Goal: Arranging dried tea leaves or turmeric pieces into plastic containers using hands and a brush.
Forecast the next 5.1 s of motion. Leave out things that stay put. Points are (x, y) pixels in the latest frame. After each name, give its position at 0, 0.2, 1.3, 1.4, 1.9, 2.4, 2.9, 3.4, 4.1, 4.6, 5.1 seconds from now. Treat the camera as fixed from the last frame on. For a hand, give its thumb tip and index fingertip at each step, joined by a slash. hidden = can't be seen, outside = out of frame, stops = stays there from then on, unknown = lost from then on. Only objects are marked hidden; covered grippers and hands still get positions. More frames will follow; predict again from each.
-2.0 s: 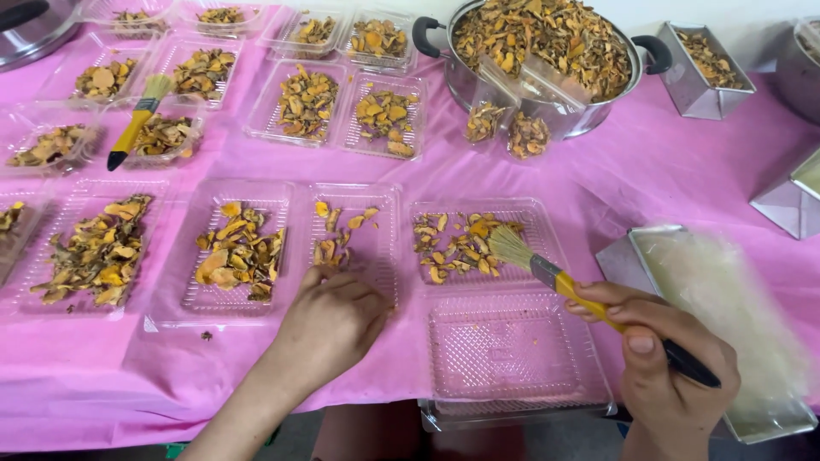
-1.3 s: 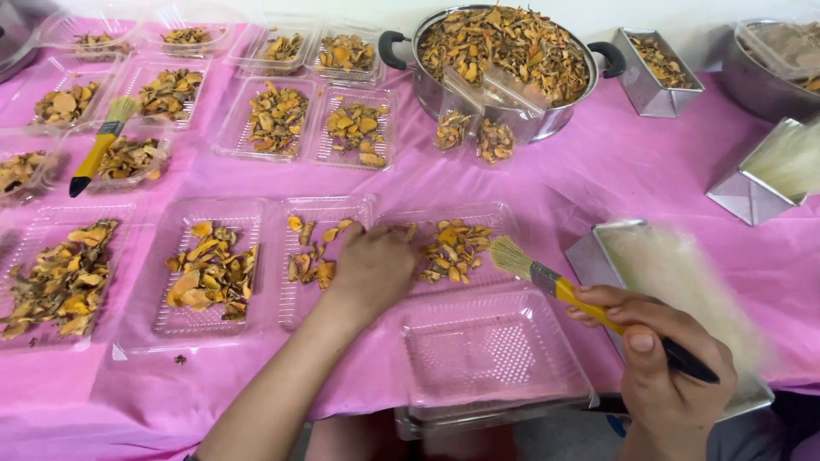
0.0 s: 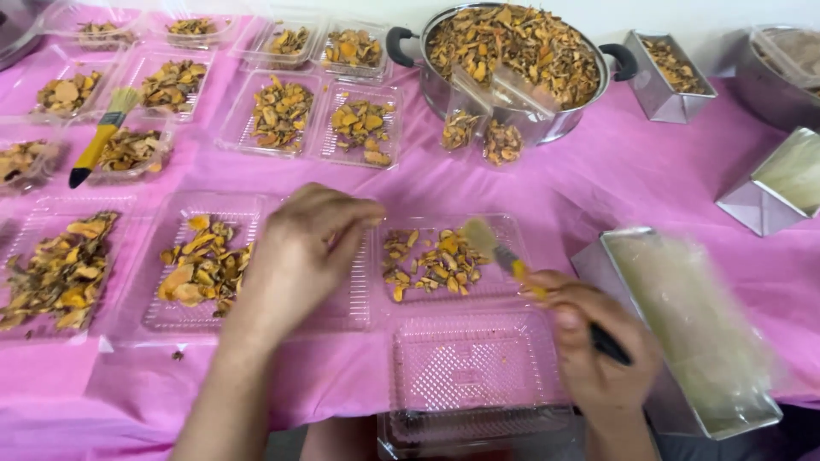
yellow and black paintbrush: (538, 288) (555, 295) (535, 292) (531, 296) (521, 292) (484, 295) (526, 295) (508, 292) (479, 303) (520, 303) (576, 318)
small dried turmeric piece: hidden hidden (428, 234) (425, 234) (446, 241) (436, 216) (425, 209) (441, 215) (431, 215) hidden hidden
left hand: (368, 222)/(383, 212) (322, 248)/(352, 225) (421, 227)/(436, 230) (415, 226)/(432, 230) (427, 248)/(449, 234) (426, 243)/(454, 197) (419, 217)/(427, 194) (444, 239)/(453, 204) (426, 220)/(429, 175) (324, 224)/(340, 218) (422, 274)/(396, 278)
right hand: (561, 313)/(545, 301) (584, 326)/(571, 308) (556, 305)/(538, 301) (552, 307)/(537, 305) (544, 302)/(528, 294) (493, 331)/(485, 316) (549, 323)/(534, 306) (536, 332)/(521, 307) (491, 328)/(487, 317) (550, 337)/(537, 319) (620, 348)/(601, 333)

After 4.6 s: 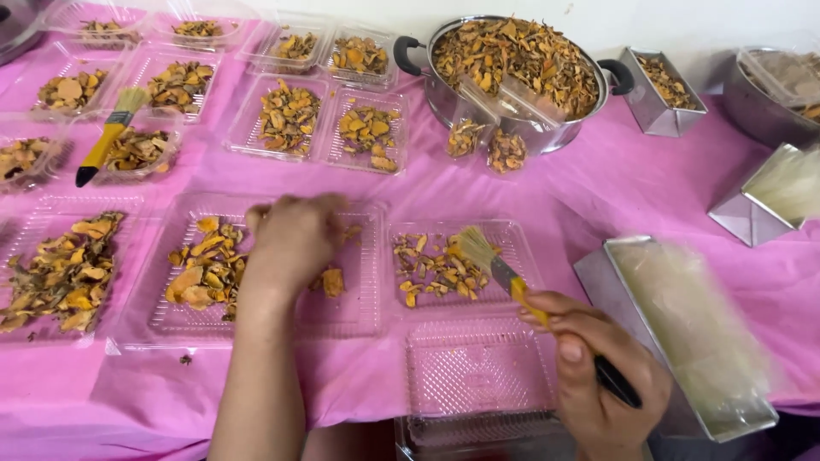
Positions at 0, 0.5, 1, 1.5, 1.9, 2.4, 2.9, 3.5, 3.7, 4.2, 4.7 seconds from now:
yellow and black paintbrush: (536, 309) (589, 324) (516, 302) (488, 309) (549, 308) (590, 318) (611, 326) (597, 307) (529, 289) (549, 265) (542, 203)
clear plastic clamshell container: (471, 314) (470, 315) (473, 320) (473, 320) (473, 320) (478, 319) (483, 288) (481, 290) (481, 290) (481, 290) (480, 300)
left hand: (332, 229)/(346, 224) (426, 281)/(399, 285) (436, 222)/(449, 219) (423, 213)/(437, 211) (338, 236)/(342, 253) (433, 439)/(437, 439) (426, 364)/(420, 368) (442, 299)/(431, 320) (464, 212)/(469, 210) (346, 260)/(342, 257) (417, 313)/(418, 296)
right hand: (567, 342)/(551, 325) (634, 353)/(612, 339) (527, 319)/(510, 305) (492, 329)/(486, 309) (575, 333)/(564, 318) (633, 343)/(617, 332) (667, 351)/(638, 342) (655, 335)/(625, 317) (557, 298)/(537, 289) (568, 277)/(557, 263) (571, 175)/(553, 190)

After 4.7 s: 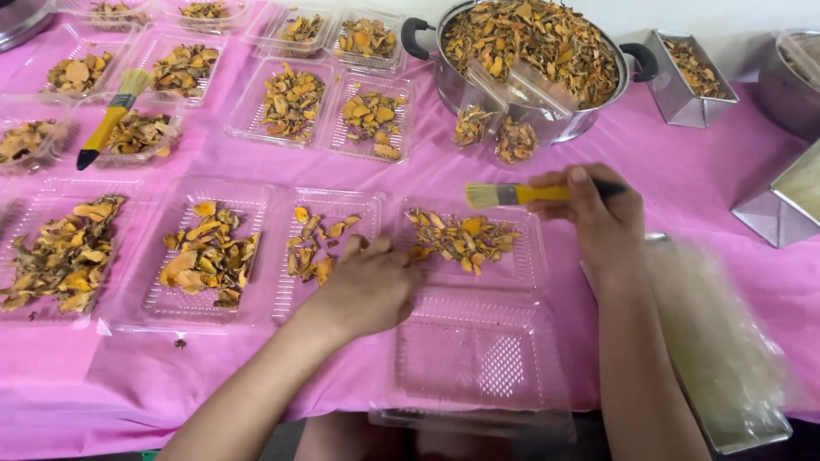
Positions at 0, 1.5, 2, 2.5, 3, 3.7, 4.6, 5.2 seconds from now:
yellow and black paintbrush: (545, 193) (518, 228) (528, 227) (518, 230) (478, 241) (505, 229) (506, 230) (514, 226)
left hand: (412, 303)/(414, 286) (429, 196)/(444, 188) (392, 244)/(394, 238) (413, 229)/(410, 231) (392, 189)/(398, 177) (423, 233)/(416, 236) (362, 200)/(360, 193) (414, 231)/(413, 231)
right hand: (576, 165)/(557, 180) (568, 254)/(541, 239) (559, 220)/(537, 225) (553, 223)/(528, 229) (490, 236)/(471, 233) (540, 224)/(518, 227) (545, 215)/(510, 222) (550, 209)/(527, 217)

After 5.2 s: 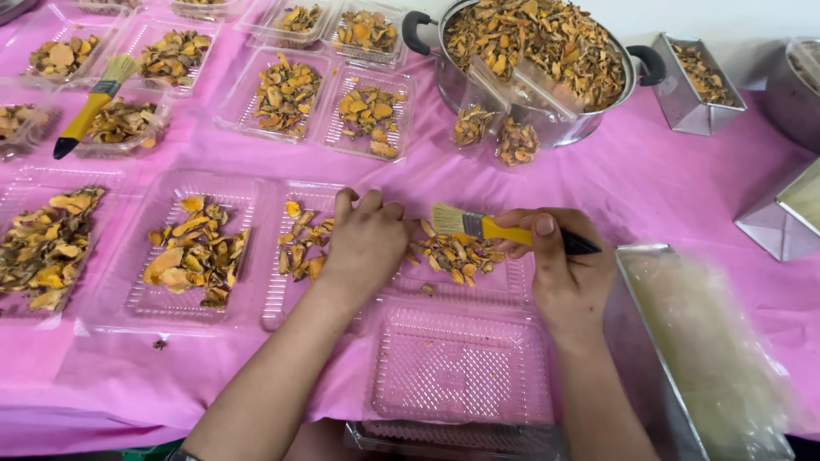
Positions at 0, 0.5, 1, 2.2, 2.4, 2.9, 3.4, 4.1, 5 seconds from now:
yellow and black paintbrush: (512, 233) (504, 229) (499, 238) (504, 241) (515, 245) (486, 250) (519, 233) (521, 234) (503, 237)
left hand: (408, 233)/(408, 233) (415, 200)/(422, 185) (372, 211)/(370, 204) (422, 210)/(433, 194) (420, 203)/(430, 189) (396, 191)/(405, 179) (337, 230)/(342, 228) (410, 259)/(415, 264) (414, 201)/(415, 189)
right hand: (550, 216)/(526, 223) (544, 241)/(516, 234) (524, 232)/(498, 235) (540, 247)/(511, 246) (560, 246)/(527, 245) (498, 242)/(478, 246) (561, 220)/(533, 228) (558, 220)/(533, 226) (550, 251)/(523, 244)

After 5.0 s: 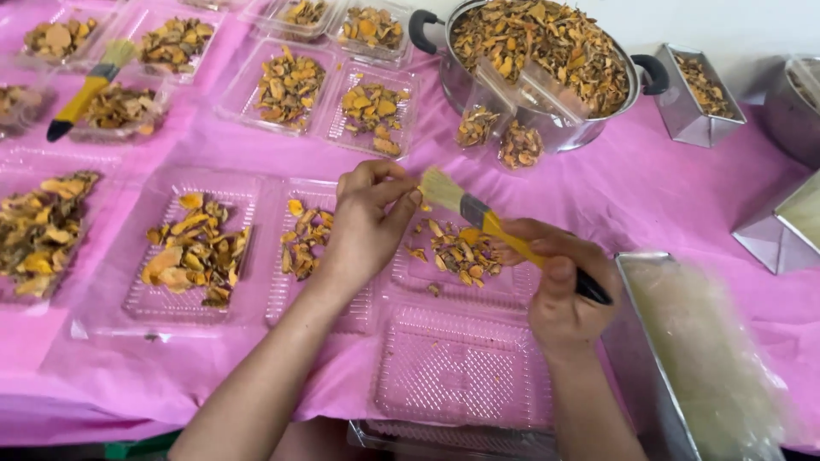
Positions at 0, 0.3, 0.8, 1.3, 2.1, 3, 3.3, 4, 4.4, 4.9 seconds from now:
yellow and black paintbrush: (510, 237) (527, 240) (533, 242) (530, 245) (535, 247) (513, 248) (556, 243) (571, 241) (533, 256) (571, 263)
left hand: (418, 198)/(419, 187) (355, 201)/(347, 197) (415, 256)/(412, 256) (427, 220)/(432, 215) (362, 218)/(364, 213) (415, 201)/(427, 184) (330, 243)/(321, 231) (448, 238)/(450, 232) (437, 204)/(452, 214) (457, 233)/(450, 236)
right hand: (558, 252)/(529, 244) (567, 232)/(538, 239) (568, 233)/(543, 240) (587, 243)/(551, 246) (568, 231)/(542, 241) (549, 258)/(521, 255) (607, 231)/(567, 242) (617, 231)/(567, 229) (563, 279)/(532, 274) (598, 258)/(574, 248)

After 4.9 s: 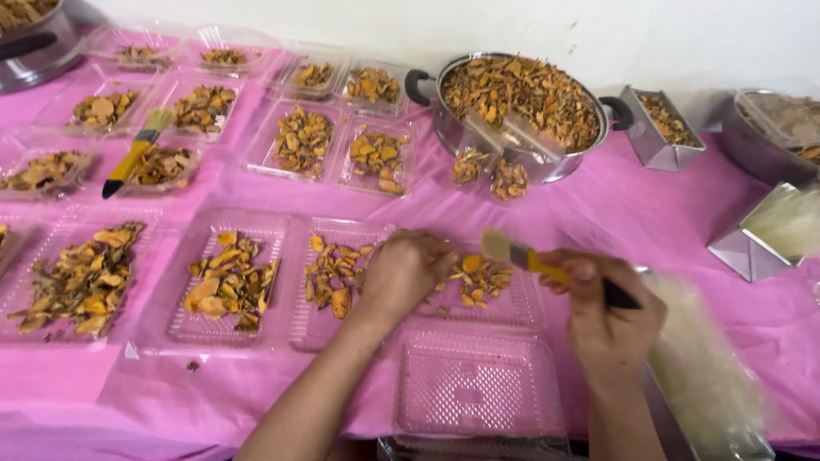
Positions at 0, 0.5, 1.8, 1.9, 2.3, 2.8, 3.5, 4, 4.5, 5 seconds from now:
yellow and black paintbrush: (556, 271) (498, 292) (513, 295) (539, 302) (634, 299) (509, 304) (536, 288) (578, 299) (617, 321) (607, 335)
left hand: (459, 254)/(453, 258) (432, 221)/(444, 219) (443, 240)/(450, 226) (410, 239)/(410, 229) (460, 286)/(427, 275) (450, 246)/(455, 234) (435, 234)/(441, 222) (322, 266)/(333, 282) (460, 251)/(457, 255) (465, 263)/(464, 266)
right hand: (577, 266)/(558, 260) (513, 290)/(495, 283) (546, 312)/(520, 304) (560, 301)/(538, 294) (692, 313)/(663, 306) (526, 312)/(512, 300) (547, 318)/(534, 305) (603, 296)/(582, 290) (653, 308)/(625, 310) (635, 320)/(608, 324)

